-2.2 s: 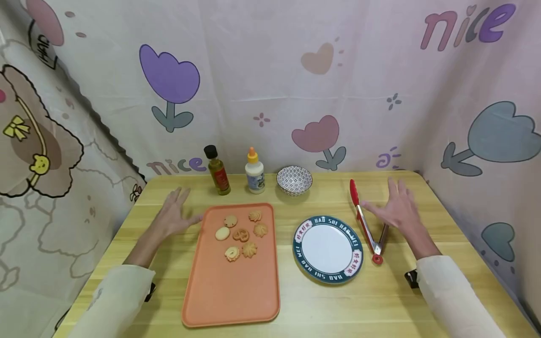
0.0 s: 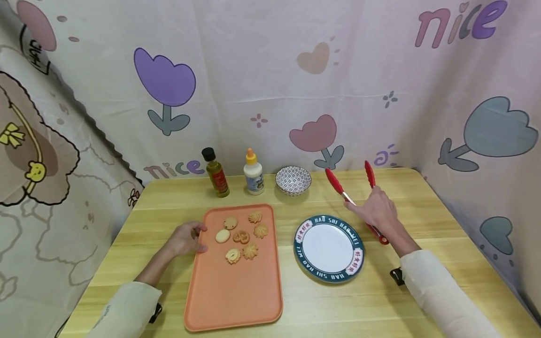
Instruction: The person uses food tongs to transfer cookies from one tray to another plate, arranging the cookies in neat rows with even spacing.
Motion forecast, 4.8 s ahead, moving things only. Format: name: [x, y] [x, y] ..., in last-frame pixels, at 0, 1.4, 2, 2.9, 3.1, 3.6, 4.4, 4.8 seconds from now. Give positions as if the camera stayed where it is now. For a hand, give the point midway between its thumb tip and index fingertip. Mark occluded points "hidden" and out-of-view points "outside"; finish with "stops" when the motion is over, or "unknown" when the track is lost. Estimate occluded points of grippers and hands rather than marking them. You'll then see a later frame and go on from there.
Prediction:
red-tipped metal tongs: [365, 203] [294, 215] [290, 216] [290, 216] [291, 215] [306, 217] [348, 232] [355, 238]
round swirl butter cookie: [255, 216] [255, 216] [255, 216] [254, 214] [255, 213] [266, 213] [304, 224] [312, 232]
right hand: [357, 199] [285, 219] [281, 225] [282, 224] [282, 222] [296, 221] [340, 235] [350, 242]

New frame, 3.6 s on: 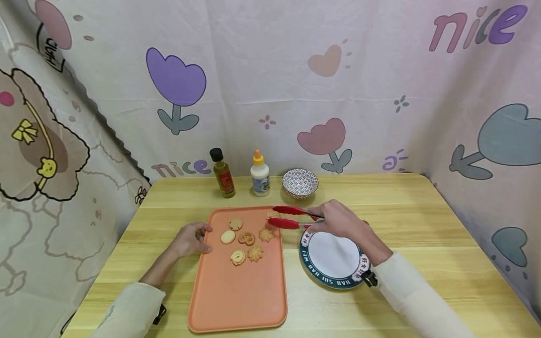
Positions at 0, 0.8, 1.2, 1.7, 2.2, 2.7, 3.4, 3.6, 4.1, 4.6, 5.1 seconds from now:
red-tipped metal tongs: [313, 221] [355, 237] [363, 244] [365, 246] [350, 236] [320, 228] [300, 233] [299, 234] [302, 232] [316, 229] [350, 226]
round swirl butter cookie: [272, 215] [311, 228] [319, 236] [322, 237] stops
flower-shaped butter cookie: [266, 235] [266, 235] [266, 235] [266, 235] [266, 235] [266, 235] [266, 235] [265, 234] [265, 230] [276, 226] [308, 217]
right hand: [303, 224] [347, 240] [357, 247] [359, 250] [343, 239] [312, 231] [291, 238] [291, 241] [292, 237] [306, 234] [339, 228]

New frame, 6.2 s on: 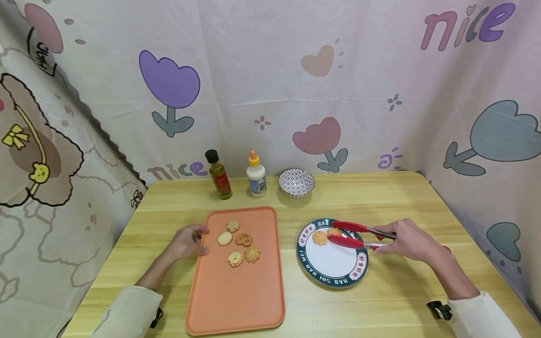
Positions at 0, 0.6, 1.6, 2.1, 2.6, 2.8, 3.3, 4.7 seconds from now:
red-tipped metal tongs: [377, 239] [377, 239] [312, 231] [289, 232] [280, 234] [277, 235] [277, 234] [335, 234]
pretzel-shaped cookie: [243, 239] [243, 239] [243, 239] [243, 239] [243, 239] [241, 237] [242, 235] [292, 231]
right hand: [372, 244] [370, 243] [304, 235] [280, 236] [271, 243] [271, 245] [270, 243] [329, 239]

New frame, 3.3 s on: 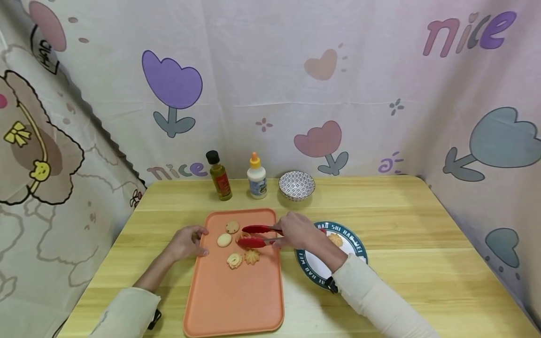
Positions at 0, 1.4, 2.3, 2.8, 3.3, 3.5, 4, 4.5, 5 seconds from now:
red-tipped metal tongs: [277, 236] [335, 237] [358, 257] [355, 254] [333, 242] [319, 243] [294, 250] [289, 252] [289, 252]
pretzel-shaped cookie: [242, 237] [292, 234] [312, 254] stops
right hand: [270, 245] [329, 241] [350, 261] [348, 258] [325, 248] [311, 249] [289, 255] [280, 258] [281, 257]

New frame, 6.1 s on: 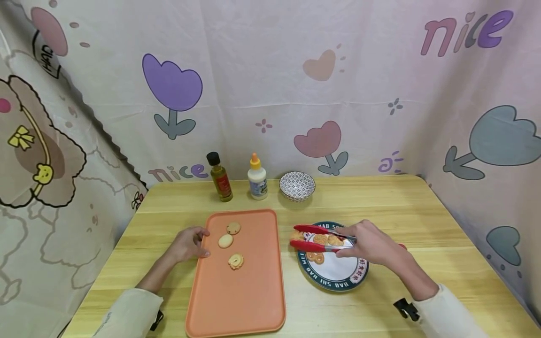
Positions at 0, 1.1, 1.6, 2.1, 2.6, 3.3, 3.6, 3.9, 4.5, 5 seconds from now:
red-tipped metal tongs: [340, 242] [379, 261] [379, 260] [356, 246] [317, 243] [278, 250] [274, 254] [273, 256] [277, 252] [290, 246]
flower-shaped butter cookie: [298, 238] [331, 252] stops
pale ring-shaped swirl cookie: [236, 261] [236, 261] [236, 261] [236, 261] [236, 261] [236, 261] [236, 261] [236, 261] [238, 256] [250, 250]
right hand: [332, 247] [370, 264] [371, 264] [348, 249] [310, 247] [273, 255] [268, 259] [267, 261] [271, 258] [285, 253]

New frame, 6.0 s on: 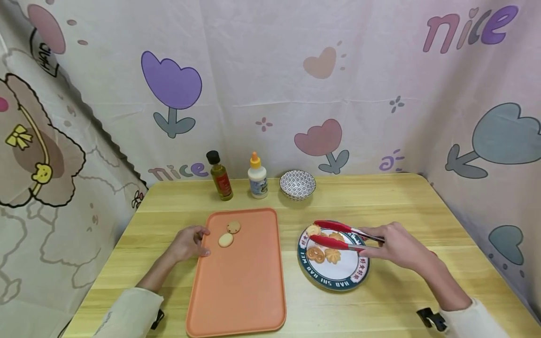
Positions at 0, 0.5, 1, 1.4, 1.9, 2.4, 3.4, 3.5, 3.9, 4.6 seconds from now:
red-tipped metal tongs: [364, 242] [397, 255] [404, 263] [403, 262] [389, 249] [342, 234] [271, 227] [269, 227] stops
pale ring-shaped swirl cookie: [314, 231] [342, 241] [348, 249] stops
right hand: [356, 245] [387, 259] [395, 267] [396, 268] [380, 251] [333, 236] [263, 230] [261, 230] [260, 235] [259, 235]

